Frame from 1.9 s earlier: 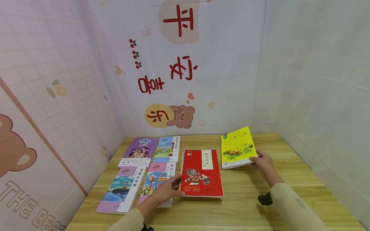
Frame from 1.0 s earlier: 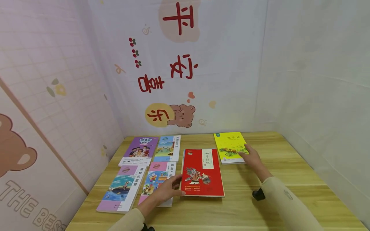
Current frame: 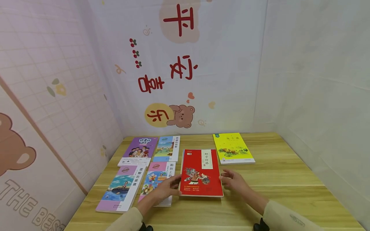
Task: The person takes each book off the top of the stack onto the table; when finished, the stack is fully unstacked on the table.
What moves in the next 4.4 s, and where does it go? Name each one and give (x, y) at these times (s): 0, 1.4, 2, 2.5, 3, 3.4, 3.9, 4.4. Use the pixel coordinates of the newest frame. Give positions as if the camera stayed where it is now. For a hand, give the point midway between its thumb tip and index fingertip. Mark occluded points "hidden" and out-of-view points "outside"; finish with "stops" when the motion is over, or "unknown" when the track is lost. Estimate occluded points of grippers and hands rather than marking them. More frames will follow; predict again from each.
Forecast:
red book: (201, 173) (205, 171) (208, 169) (211, 166) (214, 165) (220, 159) (231, 151) (242, 148)
right hand: (222, 175) (222, 179) (226, 174) (230, 171) (233, 170) (238, 164) (250, 157) (260, 154)

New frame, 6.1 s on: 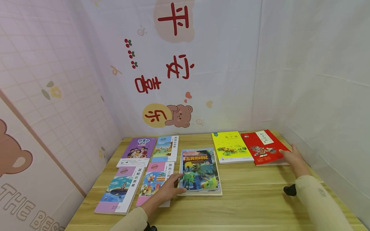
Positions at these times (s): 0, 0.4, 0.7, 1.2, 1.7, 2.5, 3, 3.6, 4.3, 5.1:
dark green cartoon adventure book: (199, 171) (199, 171) (199, 171) (199, 171) (193, 174) (197, 173) (199, 172) (205, 176) (215, 177) (242, 184)
right hand: (290, 146) (269, 145) (245, 150) (222, 168) (219, 176) (219, 176) (218, 178) (224, 181) (233, 182) (262, 191)

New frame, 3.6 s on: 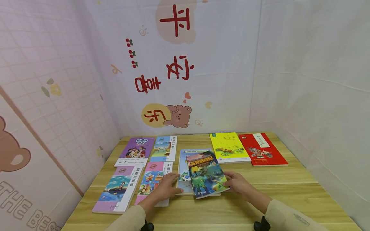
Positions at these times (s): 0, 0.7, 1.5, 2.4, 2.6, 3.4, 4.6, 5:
dark green cartoon adventure book: (206, 174) (216, 176) (241, 184) (238, 187) stops
light blue fairy tale book: (185, 173) (185, 173) (185, 173) (185, 173) (185, 173) (185, 173) (195, 170) (195, 170)
right hand: (222, 180) (232, 181) (259, 190) (256, 179) (247, 178) (220, 175) (219, 175) (219, 171)

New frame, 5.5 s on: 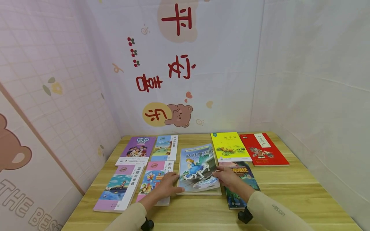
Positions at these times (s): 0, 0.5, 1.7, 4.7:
light blue fairy tale book: (199, 168) (204, 169) (228, 167) hidden
right hand: (214, 172) (219, 170) (248, 172) unknown

